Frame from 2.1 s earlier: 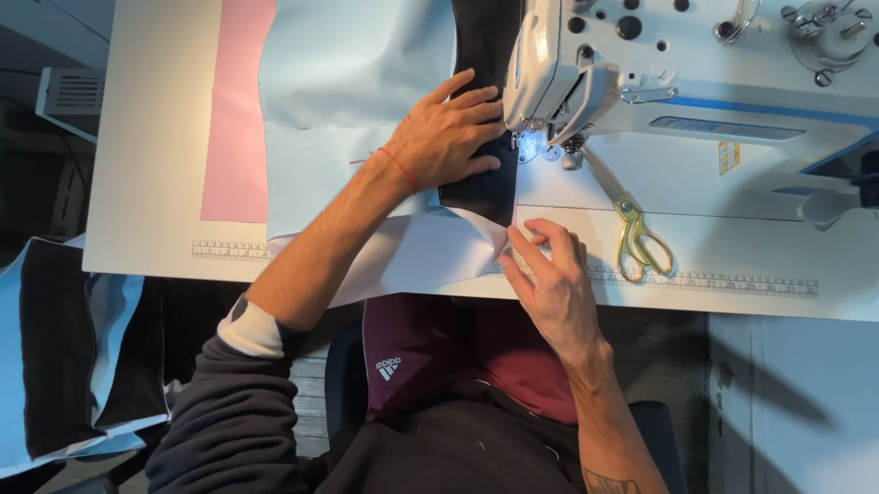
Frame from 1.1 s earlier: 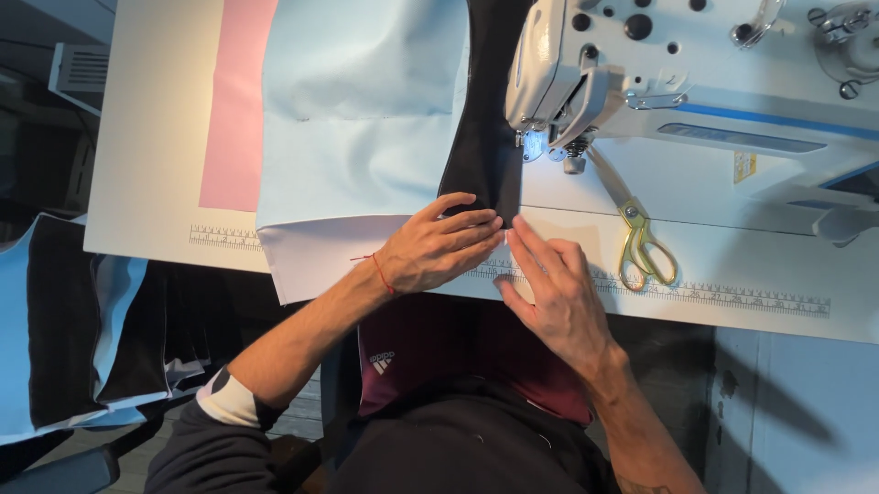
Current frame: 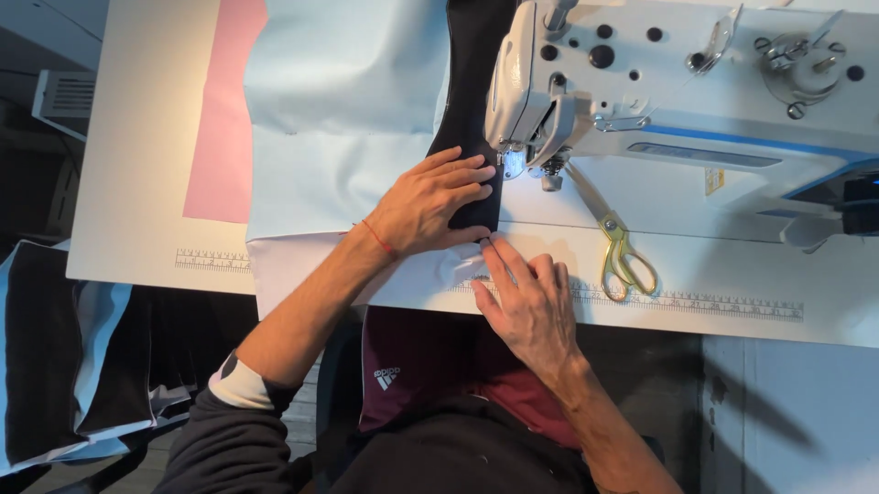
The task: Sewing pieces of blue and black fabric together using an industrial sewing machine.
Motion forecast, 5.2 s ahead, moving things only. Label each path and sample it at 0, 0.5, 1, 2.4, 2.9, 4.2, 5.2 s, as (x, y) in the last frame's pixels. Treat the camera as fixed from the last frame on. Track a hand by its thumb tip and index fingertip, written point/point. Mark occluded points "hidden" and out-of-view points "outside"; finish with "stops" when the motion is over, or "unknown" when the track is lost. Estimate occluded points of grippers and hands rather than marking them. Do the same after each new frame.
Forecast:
light blue, black, white and pink sewn fabric piece: (346, 134) (347, 129) (348, 121) (346, 99) (353, 87) (353, 91) (358, 85)
left hand: (486, 234)/(481, 191) (487, 225)/(482, 184) (489, 217)/(486, 171) (491, 191)/(493, 146) (495, 178)/(508, 128) (490, 197)/(496, 189) (491, 200)/(499, 188)
right hand: (476, 284)/(489, 248) (477, 279)/(491, 235) (475, 273)/(492, 227) (464, 264)/(498, 202) (460, 259)/(502, 190) (399, 285)/(449, 221) (390, 278)/(442, 208)

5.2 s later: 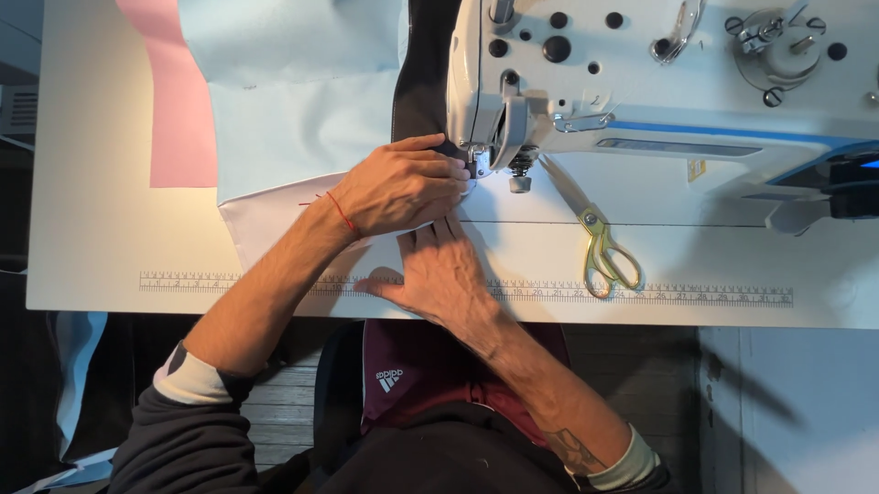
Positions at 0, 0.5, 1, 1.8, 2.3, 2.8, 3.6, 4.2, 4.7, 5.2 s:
light blue, black, white and pink sewn fabric piece: (305, 91) (301, 91) (300, 85) (301, 58) (298, 62) (269, 175) (361, 340) (326, 323) (318, 310) (303, 296)
left hand: (458, 204)/(466, 190) (456, 198)/(464, 184) (456, 193)/(466, 182) (459, 189)/(468, 169) (383, 186)/(361, 94) (366, 336)/(306, 236) (439, 228)/(487, 206) (409, 197)/(419, 179) (413, 205)/(429, 197) (459, 247)/(457, 200)
right hand: (358, 291)/(409, 213) (356, 285)/(412, 218) (355, 281)/(409, 215) (551, 193)/(557, 162) (565, 302)/(560, 267) (536, 375)/(519, 340) (555, 346)/(537, 339) (462, 390)/(466, 385) (464, 391)/(463, 382) (440, 386)/(443, 370)

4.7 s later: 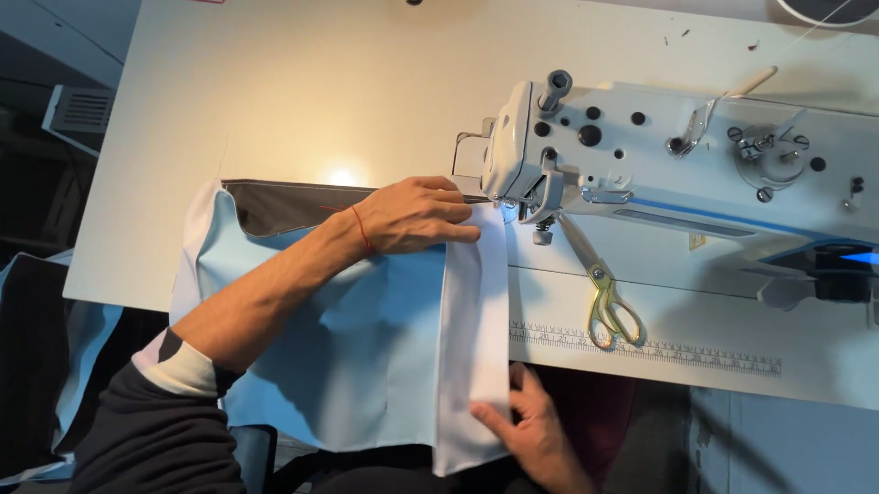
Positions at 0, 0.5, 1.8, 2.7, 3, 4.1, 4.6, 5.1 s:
light blue, black, white and pink sewn fabric piece: (350, 318) (339, 304) (314, 306) (307, 306) (304, 304) (308, 292) (305, 286) (308, 281)
left hand: (451, 235)/(466, 230) (489, 279)/(491, 237) (461, 308)/(482, 242) (454, 311)/(474, 248) (452, 311)/(473, 249) (466, 324)/(474, 262) (465, 312)/(481, 246) (484, 256)/(477, 213)
right hand: (474, 414)/(472, 406) (451, 406)/(454, 391) (455, 377)/(455, 396) (447, 383)/(446, 386) (439, 399)/(439, 390) (447, 390)/(448, 399) (449, 388)/(452, 387) (448, 390)/(446, 401)

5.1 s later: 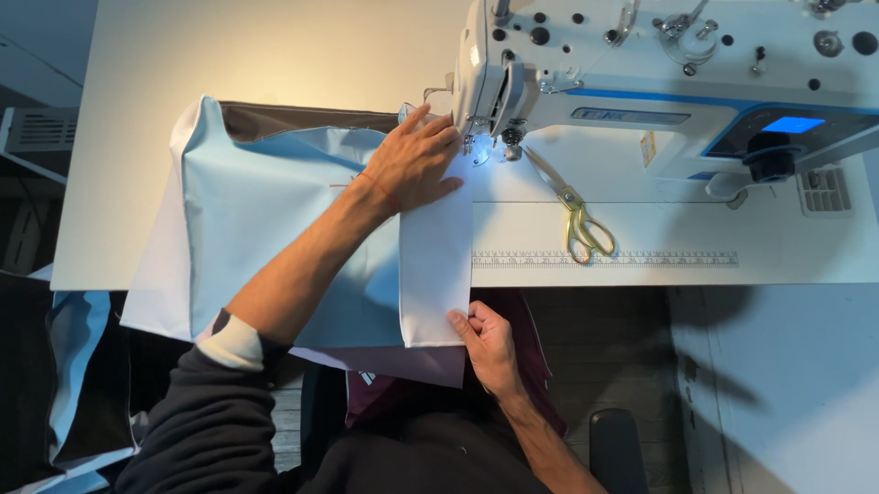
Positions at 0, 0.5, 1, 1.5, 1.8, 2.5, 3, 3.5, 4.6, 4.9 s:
light blue, black, white and pink sewn fabric piece: (302, 231) (300, 224) (303, 223) (308, 221) (308, 214) (310, 211) (309, 201) (312, 197) (318, 185) (326, 185)
left hand: (463, 187)/(450, 150) (463, 200)/(459, 134) (464, 194)/(456, 131) (465, 189)/(456, 124) (465, 182)/(462, 115) (466, 180)/(458, 134) (470, 159)/(461, 122) (488, 169)/(469, 99) (478, 176)/(455, 93) (445, 183)/(437, 126)
right hand: (450, 314)/(449, 327) (448, 316)/(454, 327) (451, 314)/(459, 317) (457, 311)/(459, 319) (462, 306)/(462, 320) (463, 305)/(458, 316) (468, 300)/(461, 313) (471, 297)/(463, 314) (516, 303)/(507, 308) (559, 246)/(550, 263)

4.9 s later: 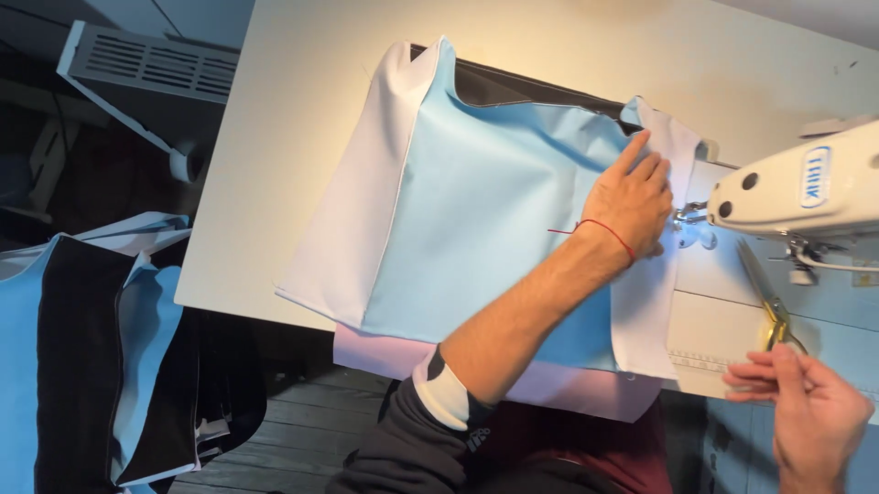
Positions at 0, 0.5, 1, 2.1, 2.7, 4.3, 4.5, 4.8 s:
light blue, black, white and pink sewn fabric piece: (497, 222) (519, 231) (529, 252) (536, 228) (546, 212) (550, 147) (579, 136) (586, 152)
left hand: (650, 253)/(652, 188) (674, 170)/(685, 111) (668, 244)/(680, 220) (698, 111)/(704, 98) (707, 92)/(709, 83) (721, 46)/(715, 28) unknown
right hand: (774, 349)/(749, 360) (688, 360)/(713, 330) (679, 411)/(686, 385) (664, 398)/(684, 369) (667, 386)/(693, 349) (670, 327)/(706, 281) (665, 317)/(704, 272) (673, 316)/(706, 278)

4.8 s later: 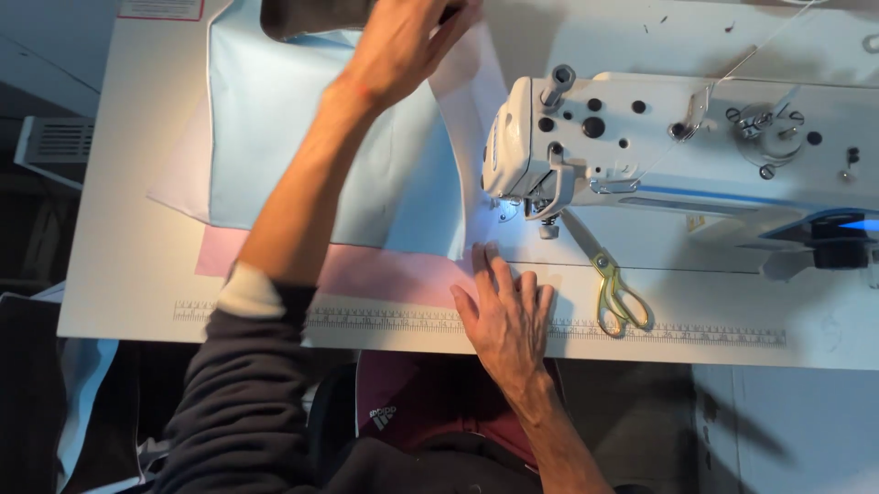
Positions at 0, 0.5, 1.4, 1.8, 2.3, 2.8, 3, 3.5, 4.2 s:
light blue, black, white and pink sewn fabric piece: (330, 144) (327, 188) (304, 169) (303, 159) (305, 157) (303, 158) (308, 165) (298, 172) (304, 158)
right hand: (457, 289)/(481, 248) (454, 309)/(461, 255) (454, 309)/(458, 266) (452, 308)/(471, 261) (445, 307)/(469, 261) (444, 308)/(467, 263) (446, 310)/(469, 266) (446, 314)/(472, 275) (447, 306)/(476, 263)

